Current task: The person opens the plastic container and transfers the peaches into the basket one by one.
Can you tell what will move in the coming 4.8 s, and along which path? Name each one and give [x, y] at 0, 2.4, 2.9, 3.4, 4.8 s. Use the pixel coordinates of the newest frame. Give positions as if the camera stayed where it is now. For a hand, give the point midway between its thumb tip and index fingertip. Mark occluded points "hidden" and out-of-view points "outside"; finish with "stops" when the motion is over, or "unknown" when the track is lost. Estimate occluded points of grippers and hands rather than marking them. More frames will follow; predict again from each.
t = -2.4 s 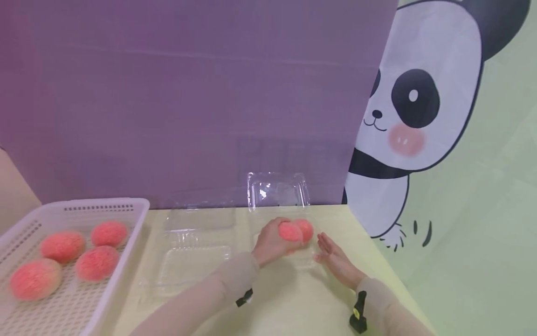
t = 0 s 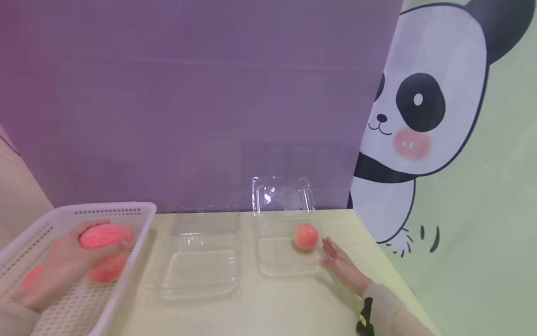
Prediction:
pink peach: [106, 240] hidden hidden [41, 316] [41, 316]

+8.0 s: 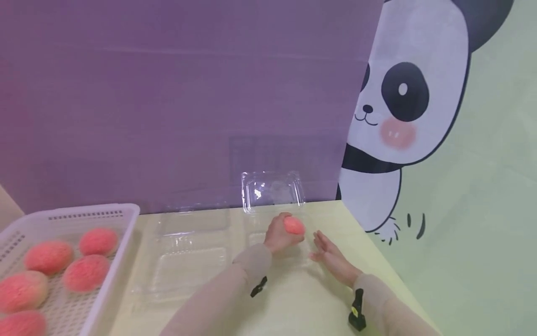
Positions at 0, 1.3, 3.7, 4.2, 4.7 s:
pink peach: [293, 227] [224, 274] hidden hidden [76, 308]
left hand: [299, 226] [234, 276] unknown

